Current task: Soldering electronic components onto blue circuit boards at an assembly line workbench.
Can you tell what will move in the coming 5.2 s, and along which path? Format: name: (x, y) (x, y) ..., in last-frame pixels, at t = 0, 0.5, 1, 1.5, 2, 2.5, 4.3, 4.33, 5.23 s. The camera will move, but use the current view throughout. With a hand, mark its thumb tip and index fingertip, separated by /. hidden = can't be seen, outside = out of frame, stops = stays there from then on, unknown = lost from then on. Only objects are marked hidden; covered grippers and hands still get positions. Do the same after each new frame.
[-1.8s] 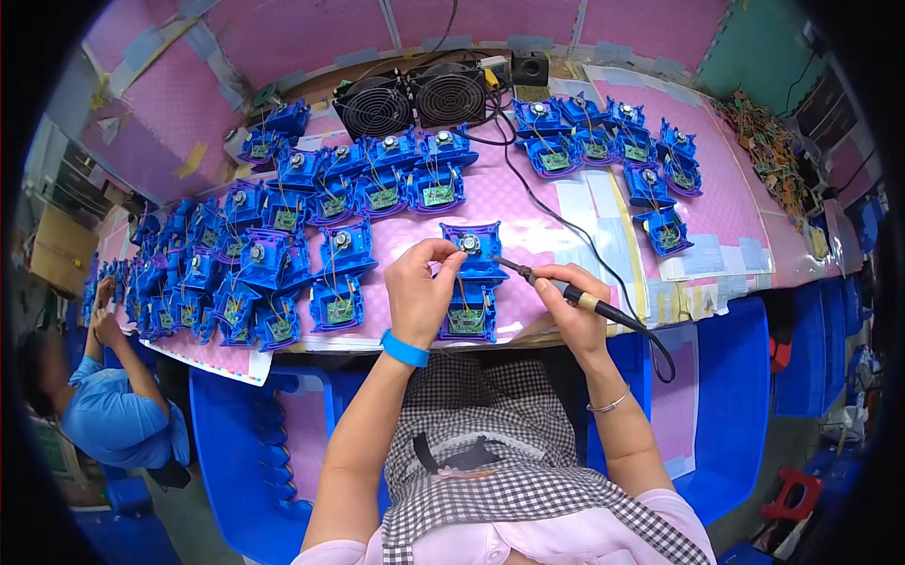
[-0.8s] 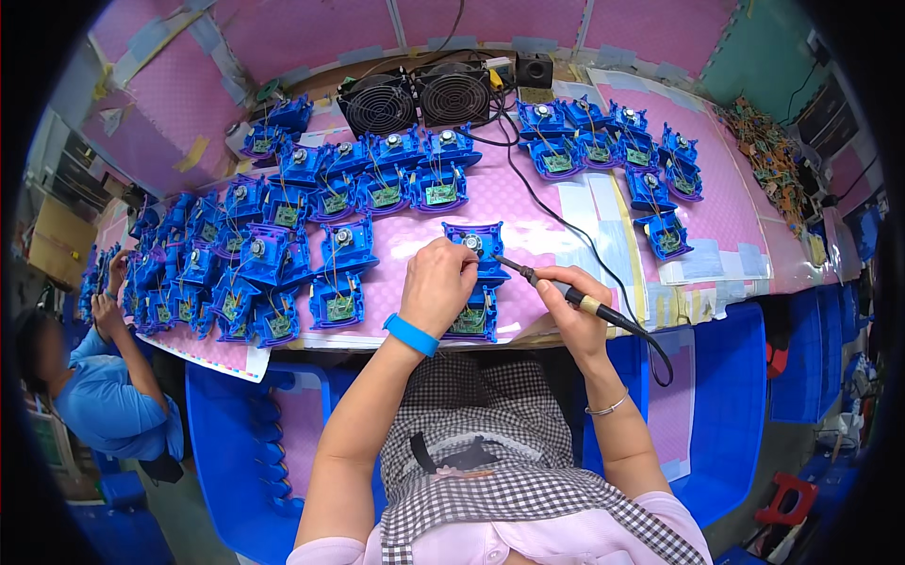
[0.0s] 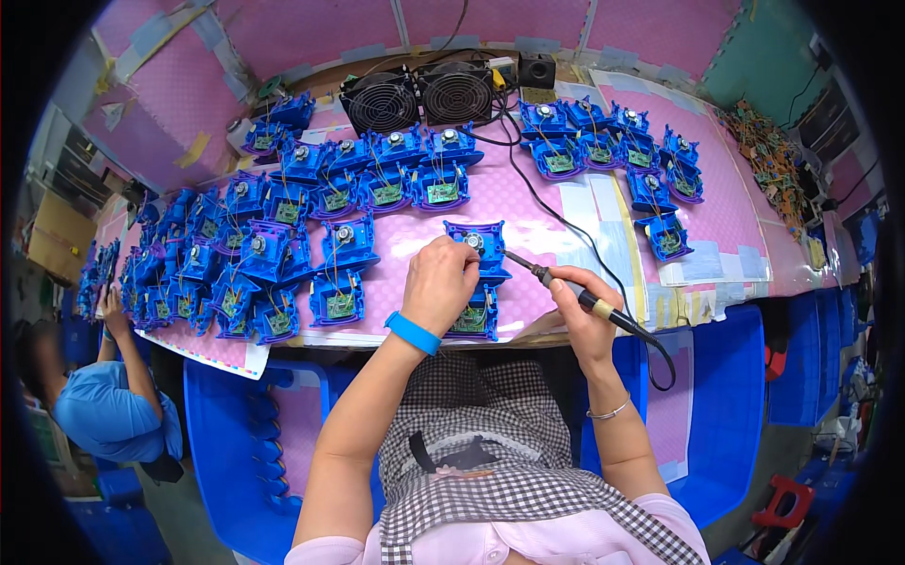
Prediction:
soldering iron: (583, 295) (595, 285) (595, 282) (567, 289) (566, 287) (613, 254) (548, 201) (548, 200) (578, 209)
blue housing with speaker: (477, 246) (477, 246) (477, 246) (477, 246) (477, 246) (477, 246) (477, 246) (475, 244) (241, 297)
blue housing with circuit board: (472, 315) (472, 315) (472, 315) (472, 315) (472, 315) (472, 315) (475, 299) (473, 299) (234, 366)
left hand: (472, 265)/(471, 259) (472, 264)/(472, 259) (451, 255)/(437, 233) (461, 256)/(457, 253) (462, 262)/(461, 254) (461, 257)/(458, 250) (483, 289)/(458, 270) (482, 287)/(458, 268) (232, 354)/(227, 345)
right hand: (554, 285)/(554, 272) (570, 271)/(574, 255) (566, 273)/(572, 258) (533, 277)/(533, 265) (531, 276)/(532, 264) (594, 238)/(590, 228) (536, 169)/(544, 159) (536, 170)/(544, 160) (562, 177)/(562, 170)

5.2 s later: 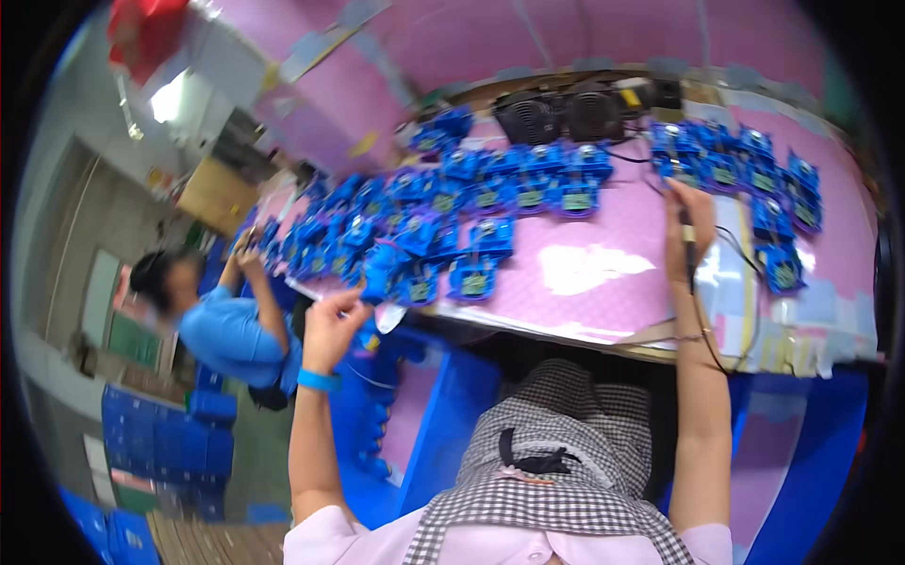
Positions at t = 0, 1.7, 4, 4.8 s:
soldering iron: (686, 223) (650, 299) hidden (597, 339)
left hand: (363, 310)/(361, 303) (488, 301)/(486, 305) (557, 238)/(566, 226) (536, 307)/(538, 316)
right hand: (671, 191)/(670, 183) (640, 276)/(640, 258) (566, 252)/(572, 254) (574, 334)/(591, 333)

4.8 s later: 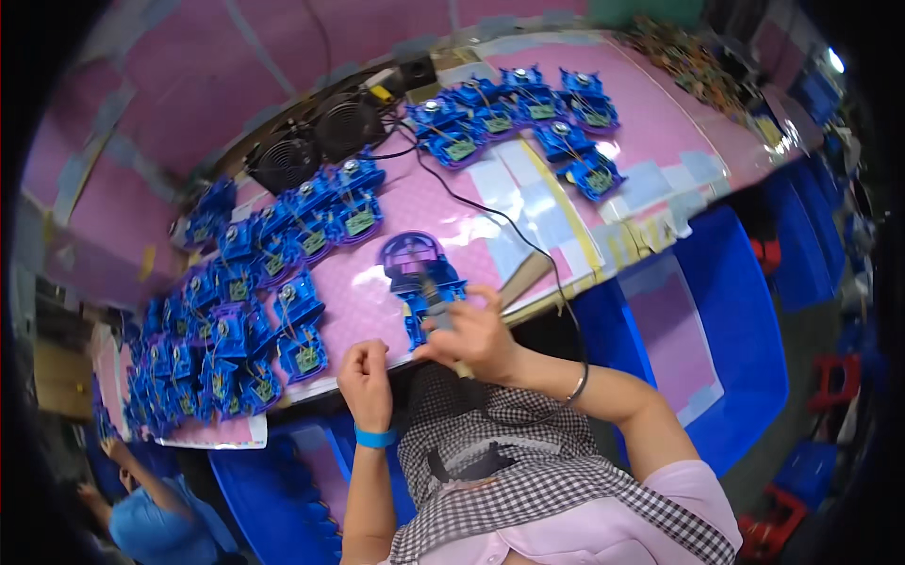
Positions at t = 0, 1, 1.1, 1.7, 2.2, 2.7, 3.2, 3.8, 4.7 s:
soldering iron: (450, 339) (397, 236) (388, 237) (432, 291) (522, 254) (533, 272) (474, 282) (513, 290) (510, 293)
blue housing with speaker: (416, 264) (365, 252) (357, 254) (375, 276) (414, 248) (414, 248) (409, 259) stops
blue housing with circuit board: (431, 319) (405, 352) (401, 354) (385, 369) (410, 320) stops
left hand: (377, 341)/(384, 347) (390, 357)/(377, 383) (389, 360)/(375, 386) (375, 374)/(365, 399) (365, 315)/(359, 316) (357, 296)/(361, 287) (341, 325)/(354, 320) (388, 278)/(387, 273) (393, 276)/(392, 271)
right hand: (425, 347)/(440, 337) (364, 244)/(382, 225) (358, 247)/(376, 228) (419, 290)/(415, 287) (481, 257)/(487, 244) (499, 266)/(500, 252) (453, 276)/(448, 264) (476, 285)/(471, 271) (473, 285)/(469, 272)

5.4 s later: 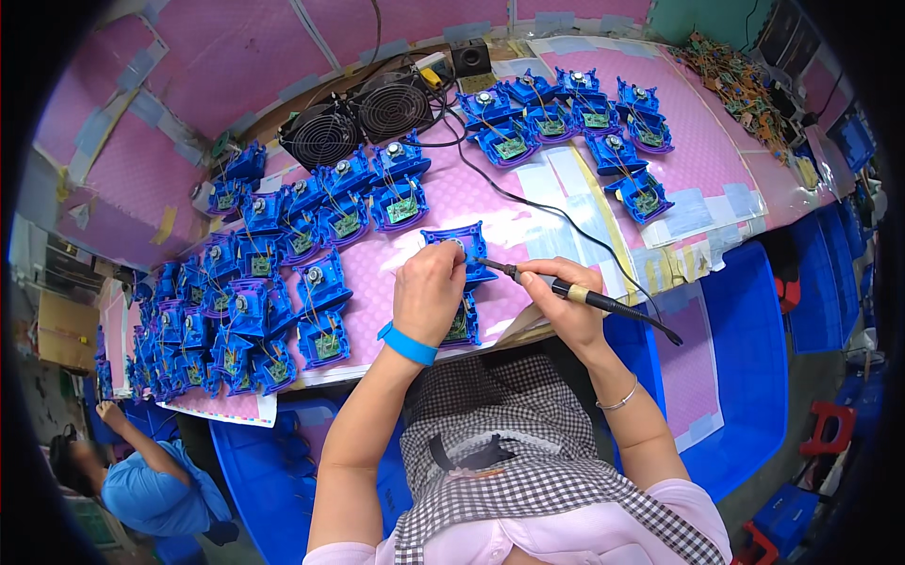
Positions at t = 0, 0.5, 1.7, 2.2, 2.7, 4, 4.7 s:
left hand: (459, 266)/(456, 260) (416, 265)/(405, 261) (457, 273)/(455, 267) (456, 272)/(455, 268) (457, 272)/(455, 267) (408, 270)/(399, 274) (445, 267)/(440, 264)

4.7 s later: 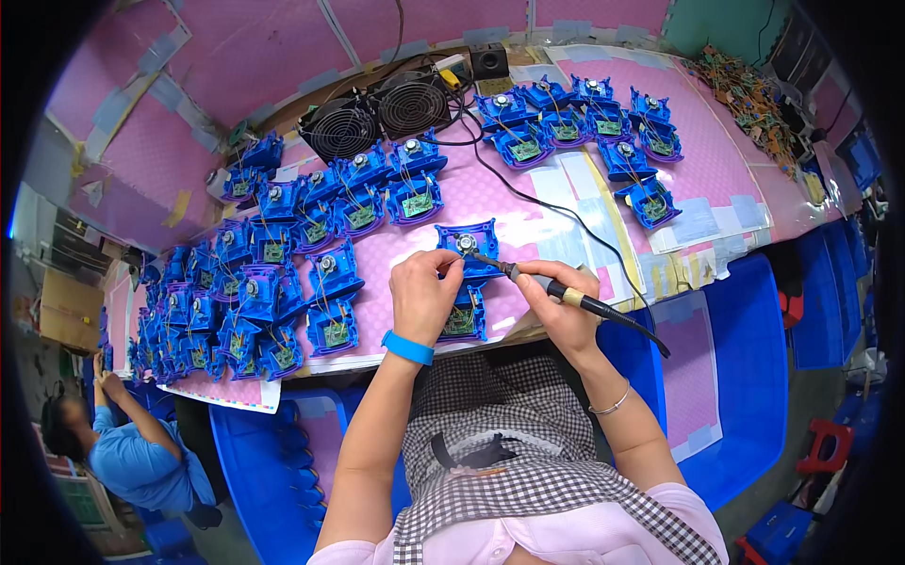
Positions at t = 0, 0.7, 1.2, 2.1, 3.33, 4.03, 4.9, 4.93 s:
soldering iron: (557, 290) (580, 286) (602, 281) (668, 235) hidden hidden (534, 239) (531, 235)
blue housing with speaker: (468, 249) (468, 249) (468, 249) (446, 245) hidden hidden hidden hidden
blue housing with circuit board: (460, 315) (460, 315) (460, 315) (400, 291) hidden hidden hidden hidden
blue housing with speaker: hidden hidden hidden hidden hidden (356, 525) (484, 244) (492, 244)
blue housing with circuit board: hidden hidden hidden hidden hidden (362, 526) (478, 269) (487, 267)
left hand: (457, 262)/(452, 259) (457, 262)/(453, 260) (457, 261)/(452, 261) (424, 293)/(421, 284) (284, 502)/(299, 507) (365, 521)/(365, 530) (487, 281)/(478, 267) (491, 287)/(478, 265)
right hand: (521, 280)/(521, 265) (546, 274)/(548, 258) (579, 269)/(578, 256) (658, 219)/(651, 202) (531, 194)/(532, 171) (570, 169)/(569, 130) (501, 241)/(519, 224) (497, 244)/(513, 226)

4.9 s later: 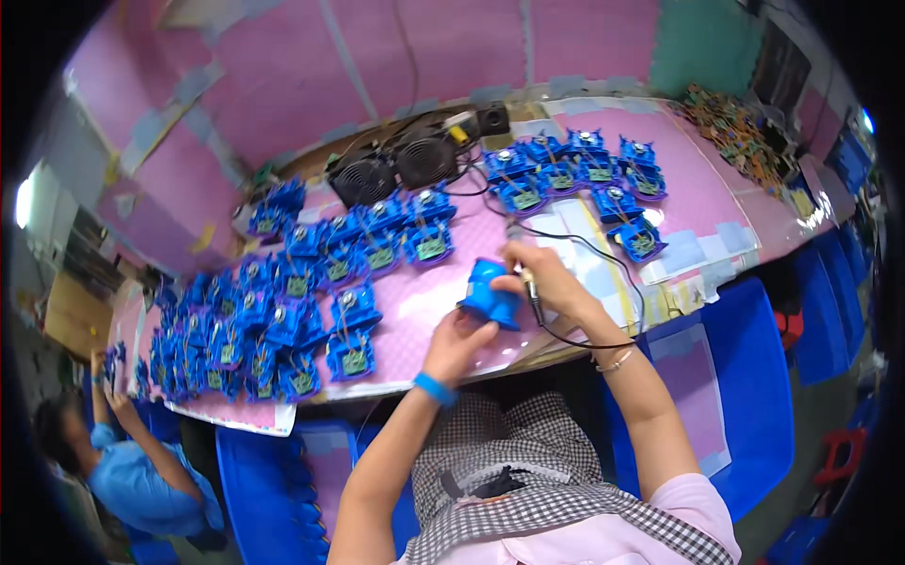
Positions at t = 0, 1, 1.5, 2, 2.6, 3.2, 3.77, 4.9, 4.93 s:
soldering iron: (526, 275) (492, 354) (513, 313) (571, 306) (569, 322) (562, 316) (554, 321) (566, 308) (566, 308)
blue housing with speaker: (492, 285) (474, 276) (476, 282) stops
blue housing with circuit board: (488, 305) (481, 341) stops
left hand: (492, 324)/(480, 306) (397, 340)/(405, 357) (452, 343)/(432, 368) (328, 314)/(324, 307) (435, 306)/(432, 294) (449, 299)/(449, 291) (453, 297)/(452, 290) (472, 296)/(472, 285) (469, 294)/(469, 284)
right hand: (496, 284)/(511, 269) (484, 374)/(484, 374) (501, 304)/(503, 301) (552, 289)/(556, 269) (534, 322)/(534, 312) (529, 309)/(529, 298) (525, 314)/(524, 302) (536, 305)/(534, 295) (536, 305)/(534, 295)

